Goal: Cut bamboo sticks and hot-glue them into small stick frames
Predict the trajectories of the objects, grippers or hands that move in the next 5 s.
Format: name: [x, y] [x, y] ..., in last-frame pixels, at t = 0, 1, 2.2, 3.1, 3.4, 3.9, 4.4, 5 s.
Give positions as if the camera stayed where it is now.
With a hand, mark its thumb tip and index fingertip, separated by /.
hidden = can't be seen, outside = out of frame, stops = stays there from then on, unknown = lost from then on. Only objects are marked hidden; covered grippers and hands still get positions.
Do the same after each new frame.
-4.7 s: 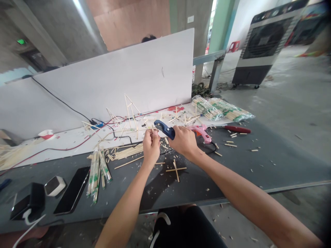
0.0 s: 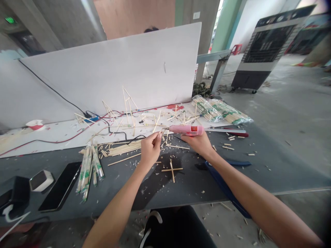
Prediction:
blue long-handled cutter: [216, 172] [216, 172] [216, 172] [209, 164] [216, 156] [219, 155] stops
pink hot glue gun: [187, 130] [192, 121] [194, 130] stops
short bamboo stick: [159, 134] [158, 134] [149, 131] [152, 131] [153, 131] [149, 130] [154, 129] [155, 130]
short bamboo stick: hidden hidden hidden hidden hidden [170, 114] [162, 127] [160, 128]
left hand: [162, 135]/[163, 142] [161, 133]/[165, 136] [150, 129]/[156, 130] [153, 131]/[157, 131] [154, 131]/[158, 132] [150, 131]/[155, 131] [156, 132]/[157, 132] [158, 133]/[159, 133]
right hand: [183, 137]/[182, 137] [183, 129]/[189, 132] [169, 128]/[168, 132] [213, 155]/[211, 156] [220, 151]/[219, 153] [174, 120]/[173, 118] [162, 130]/[159, 131] [162, 132]/[159, 132]

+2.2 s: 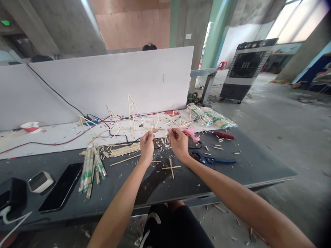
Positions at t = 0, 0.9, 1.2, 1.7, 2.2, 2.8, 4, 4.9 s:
blue long-handled cutter: [207, 161] [204, 161] [209, 154] [211, 150] stops
short bamboo stick: [153, 132] [155, 131] [156, 132] [153, 131] [158, 130] [159, 131] stops
short bamboo stick: hidden hidden hidden [172, 117] [164, 128] [163, 129] stops
left hand: [154, 130]/[158, 131] [156, 131]/[159, 132] [157, 132]/[160, 133] [155, 131]/[158, 132] [160, 132]/[160, 132] [161, 133]/[161, 133] stops
right hand: [170, 129]/[168, 133] [206, 153]/[205, 155] [212, 150]/[212, 153] [176, 121]/[174, 120] [165, 131]/[162, 132] [165, 132]/[161, 132] [165, 133]/[161, 131] [164, 135]/[161, 134]

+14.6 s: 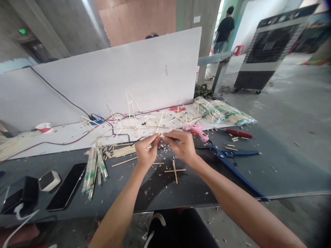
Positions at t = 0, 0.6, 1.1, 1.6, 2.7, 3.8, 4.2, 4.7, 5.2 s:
short bamboo stick: [157, 138] [157, 138] [157, 137] [158, 138] [163, 147] [160, 142] [161, 133] [159, 132] [159, 134]
left hand: [160, 139]/[161, 135] [160, 139]/[161, 135] [159, 139]/[161, 134] [160, 139]/[161, 135] [155, 136]/[155, 129] [99, 162]/[92, 158] [147, 126]/[150, 124] [159, 135]/[159, 130] [161, 135]/[160, 132]
right hand: [166, 137]/[160, 137] [165, 137]/[160, 138] [165, 137]/[160, 138] [166, 137]/[161, 137] [165, 138]/[160, 136] [167, 137]/[163, 136] [168, 135]/[166, 133] [165, 135]/[163, 134] [166, 133]/[162, 135]

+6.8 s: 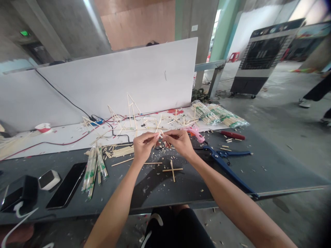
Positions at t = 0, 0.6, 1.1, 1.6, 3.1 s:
glued bamboo stick cross: [173, 169] [173, 169] [173, 169] [173, 173] [129, 178]
short bamboo stick: [157, 134] [157, 135] [170, 134] [195, 177] [173, 175]
short bamboo stick: [163, 133] [163, 133] [179, 134] [201, 170] [178, 174]
left hand: [159, 137]/[159, 134] [160, 137]/[160, 135] [152, 131]/[155, 136] [173, 167]/[172, 170] [173, 180]/[178, 178]
right hand: [164, 136]/[161, 138] [164, 136]/[161, 138] [178, 130]/[177, 132] [198, 169]/[199, 174] [183, 178]/[178, 179]

